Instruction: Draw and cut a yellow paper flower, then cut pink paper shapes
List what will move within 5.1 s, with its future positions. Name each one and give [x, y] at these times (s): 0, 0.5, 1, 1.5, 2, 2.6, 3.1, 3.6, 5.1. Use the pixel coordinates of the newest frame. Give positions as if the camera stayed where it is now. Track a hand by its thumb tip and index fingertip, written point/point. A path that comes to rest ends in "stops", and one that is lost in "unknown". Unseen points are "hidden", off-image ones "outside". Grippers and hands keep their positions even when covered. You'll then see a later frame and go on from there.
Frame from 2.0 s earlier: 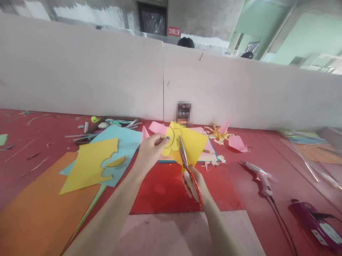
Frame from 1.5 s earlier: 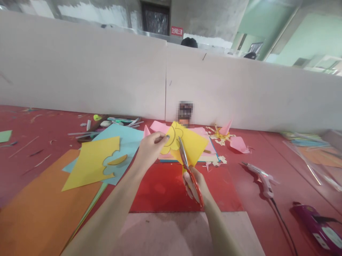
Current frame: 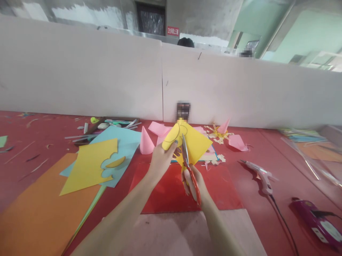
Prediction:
left hand: [178, 143]/[179, 148] [181, 146]/[180, 156] [181, 146]/[181, 155] [181, 146]/[181, 156] [180, 146]/[179, 155] [178, 143]/[179, 152] [177, 143]/[178, 151] [173, 140]/[173, 137] [184, 148]/[183, 156]

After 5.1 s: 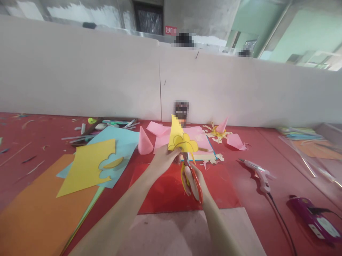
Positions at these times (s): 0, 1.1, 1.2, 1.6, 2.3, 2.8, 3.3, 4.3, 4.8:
yellow paper with flower outline: [182, 142] [184, 142] [186, 143] [186, 143] [186, 143] [187, 146] [186, 146] [183, 147] [165, 138]
left hand: [182, 148]/[181, 156] [180, 147]/[177, 158] [180, 148]/[177, 160] [181, 148]/[177, 160] [180, 147]/[177, 159] [178, 145]/[177, 157] [177, 145]/[177, 155] [176, 143]/[175, 151] [159, 134]/[159, 137]
right hand: [184, 167]/[186, 176] [188, 168]/[184, 174] [188, 167]/[185, 174] [186, 167]/[185, 174] [186, 167]/[186, 176] [187, 167]/[187, 177] [187, 167]/[187, 177] [190, 167]/[181, 178] [187, 173]/[181, 185]

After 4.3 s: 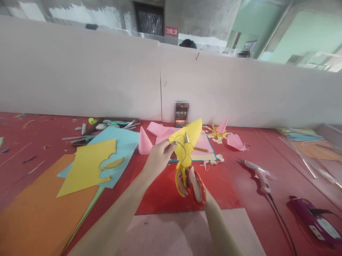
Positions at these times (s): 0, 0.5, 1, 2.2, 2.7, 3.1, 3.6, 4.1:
red and yellow scissors: [188, 170] [182, 169] [178, 173] [190, 165] [189, 165] [188, 165] [187, 165] [186, 164]
yellow paper with flower outline: [183, 147] [165, 138] [156, 137] [181, 151] [181, 151] [181, 151] [178, 151] [176, 152]
left hand: [176, 143]/[175, 151] [159, 134]/[159, 137] [148, 130]/[150, 129] [176, 144]/[174, 147] [176, 144]/[173, 147] [175, 144]/[172, 147] [174, 143]/[170, 147] [172, 143]/[169, 146]
right hand: [190, 168]/[180, 178] [187, 174]/[181, 185] [186, 178]/[180, 194] [193, 166]/[183, 179] [191, 166]/[185, 180] unknown

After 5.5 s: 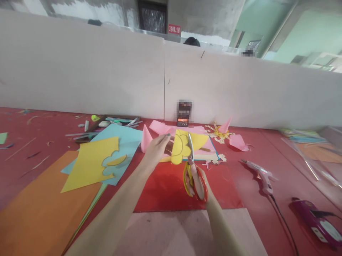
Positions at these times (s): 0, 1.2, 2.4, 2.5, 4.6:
yellow paper with flower outline: [181, 146] [179, 148] [172, 148] [172, 147] [181, 143]
left hand: [173, 135]/[176, 141] [176, 143]/[177, 145] [170, 140]/[170, 139] [168, 134]/[171, 137] [186, 148]/[187, 150]
right hand: [192, 165]/[189, 178] [189, 168]/[187, 176] [184, 170]/[188, 177] [186, 168]/[189, 176] unknown

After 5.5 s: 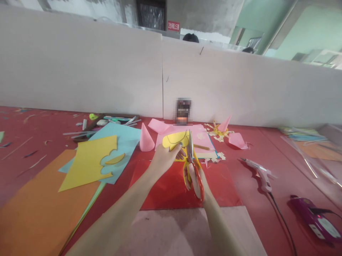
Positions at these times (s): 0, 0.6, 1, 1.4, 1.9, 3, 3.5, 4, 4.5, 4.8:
yellow paper with flower outline: [176, 140] [174, 137] [173, 134] [172, 133] [173, 133] [176, 136] [176, 136] [175, 145] [187, 151] [186, 152]
left hand: [182, 144]/[184, 152] [180, 142]/[183, 152] [178, 141]/[180, 147] [176, 141]/[179, 147] [177, 141]/[178, 149] [179, 144]/[180, 154] [178, 143]/[179, 149] [171, 138]/[171, 137] [185, 153]/[184, 154] [185, 148]/[183, 154]

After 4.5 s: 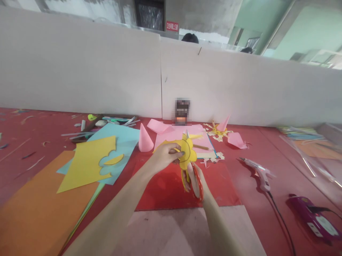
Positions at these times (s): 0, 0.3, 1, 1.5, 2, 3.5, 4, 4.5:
red and yellow scissors: [190, 165] [189, 165] [187, 167] [187, 168] [190, 173] [187, 168] stops
yellow paper with flower outline: [185, 151] [185, 152] [183, 155] [182, 155] [187, 153] [182, 156] [178, 156] [177, 158]
left hand: [184, 153]/[183, 154] [184, 149]/[182, 154] [178, 144]/[176, 151] [179, 144]/[177, 151] [182, 145]/[179, 152] [178, 144]/[179, 149] stops
right hand: [187, 164]/[185, 172] [186, 165]/[185, 174] [178, 172]/[182, 173] [174, 174]/[181, 172] [179, 167]/[183, 176] stops

